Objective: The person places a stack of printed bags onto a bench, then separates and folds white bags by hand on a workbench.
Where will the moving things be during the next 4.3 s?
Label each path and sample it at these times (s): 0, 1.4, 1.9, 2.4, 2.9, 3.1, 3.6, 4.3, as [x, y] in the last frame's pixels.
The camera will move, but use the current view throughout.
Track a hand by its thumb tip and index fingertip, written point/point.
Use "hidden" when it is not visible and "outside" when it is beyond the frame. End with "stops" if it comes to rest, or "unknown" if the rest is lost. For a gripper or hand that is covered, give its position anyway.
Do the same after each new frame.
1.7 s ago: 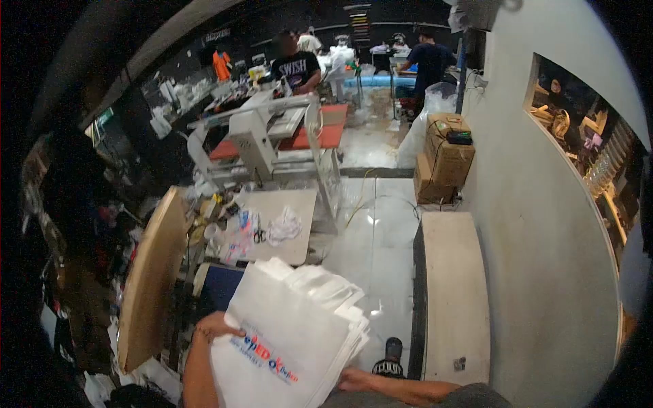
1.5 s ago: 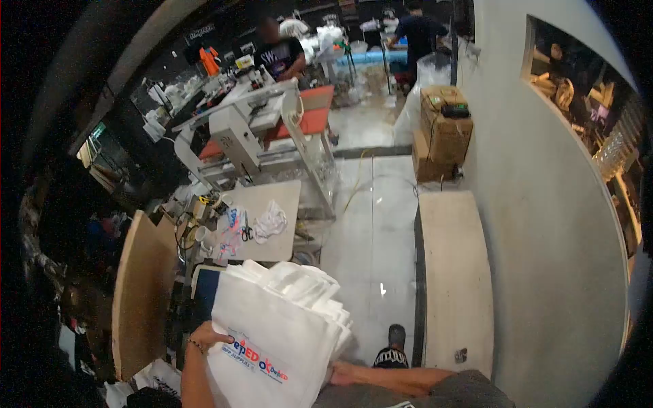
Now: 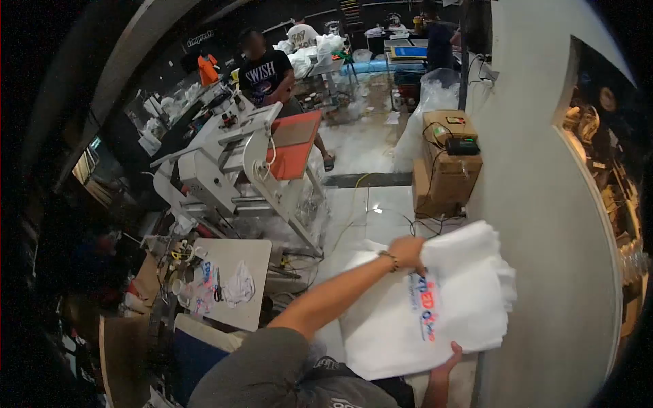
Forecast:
stack of printed white bags: [428, 304] [452, 285] [452, 274] [452, 274] [452, 274] [452, 274] [452, 274] hidden
clear plastic film sheet: hidden [262, 380] [242, 405] [242, 401] [238, 376] [247, 344] [218, 279] hidden
left hand: [421, 279]/[421, 254] [258, 360]/[251, 353] [235, 389]/[214, 381] [232, 389]/[218, 382] [230, 356]/[222, 351] [225, 344]/[219, 345] [186, 276]/[185, 276] [171, 260]/[169, 260]
right hand: [454, 345]/[449, 332] [390, 311]/[400, 309] [221, 390]/[212, 378] [230, 386]/[220, 378] [238, 369]/[237, 366] [249, 322]/[249, 320] [239, 263]/[235, 260] [233, 264]/[227, 255]

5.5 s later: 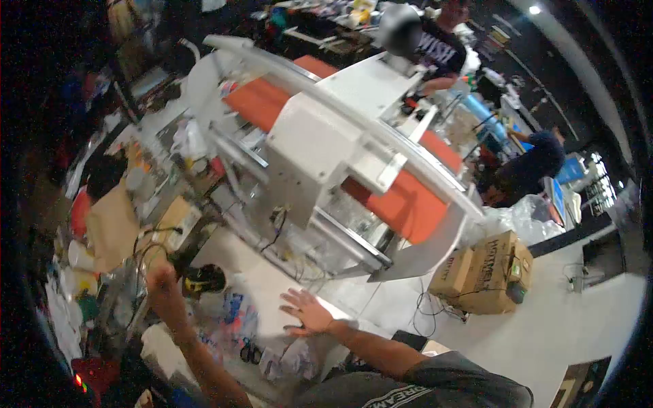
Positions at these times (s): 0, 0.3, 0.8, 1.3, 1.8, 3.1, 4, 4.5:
left hand: [167, 272]/[165, 270] [309, 355]/[305, 341] [299, 367]/[293, 355] [295, 358]/[285, 344] [291, 358]/[279, 344] [298, 355]/[286, 337] [296, 355]/[285, 339] [295, 359]/[284, 343]
right hand: [288, 328]/[281, 306] [293, 321]/[286, 308] [309, 337]/[299, 317] stops

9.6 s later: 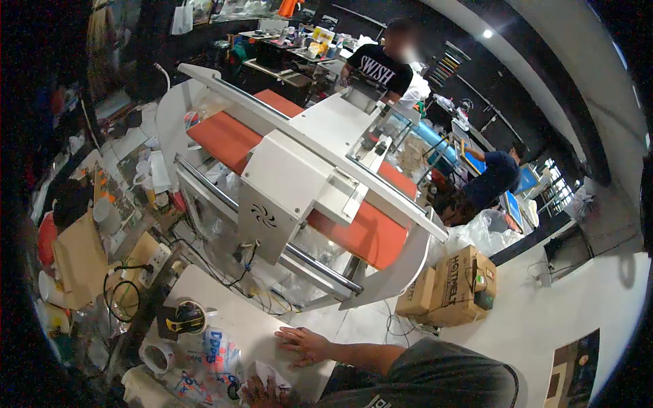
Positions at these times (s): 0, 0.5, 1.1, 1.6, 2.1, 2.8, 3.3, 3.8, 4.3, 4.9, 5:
right hand: [294, 365]/[280, 345] [294, 367]/[279, 348] [293, 364]/[277, 344] [294, 364]/[279, 344] [295, 367]/[278, 347] [296, 366]/[281, 346] [294, 345]/[304, 333] [293, 346]/[303, 335] stops

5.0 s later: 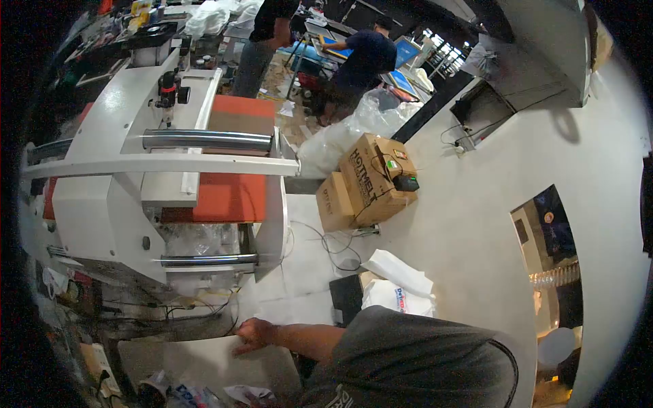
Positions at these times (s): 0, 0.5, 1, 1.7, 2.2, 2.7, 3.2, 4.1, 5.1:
left hand: [264, 393]/[245, 385] [264, 394]/[244, 386] [263, 390]/[242, 384] [264, 394]/[244, 391] [267, 400]/[249, 395] [265, 403]/[248, 396] [264, 395]/[246, 389] [314, 392]/[303, 395] outside
right hand: [238, 353]/[243, 338] [232, 345]/[241, 339] [233, 348]/[242, 337] [237, 357]/[241, 336] [242, 354]/[240, 333] [238, 349]/[239, 334] [235, 356]/[233, 346] [247, 345]/[243, 324] outside

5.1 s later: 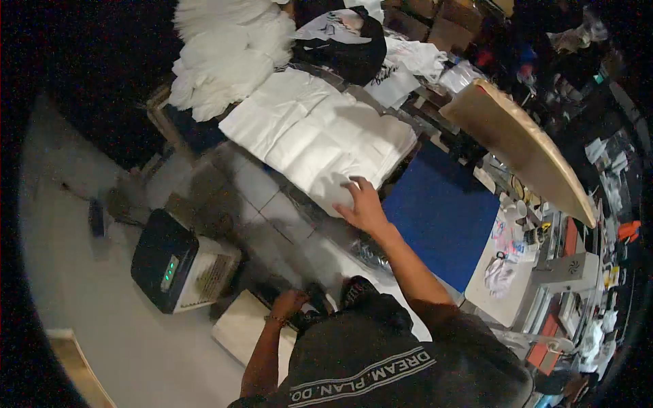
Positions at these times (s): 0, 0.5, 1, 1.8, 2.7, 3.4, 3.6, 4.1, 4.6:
bundle of plain white bags: [352, 153] [352, 153] [343, 146] [344, 155] [347, 119] [342, 113] [342, 113] [346, 116] [346, 118]
left hand: [308, 300]/[304, 297] [314, 210]/[313, 209] [332, 159]/[338, 142] [346, 153]/[345, 147] [345, 115]/[342, 106] [337, 106]/[336, 101] stops
right hand: [338, 205]/[345, 183] [330, 159]/[348, 147] [354, 162]/[375, 160] [374, 169]/[391, 183] [360, 115]/[367, 121] [347, 106]/[363, 112] stops

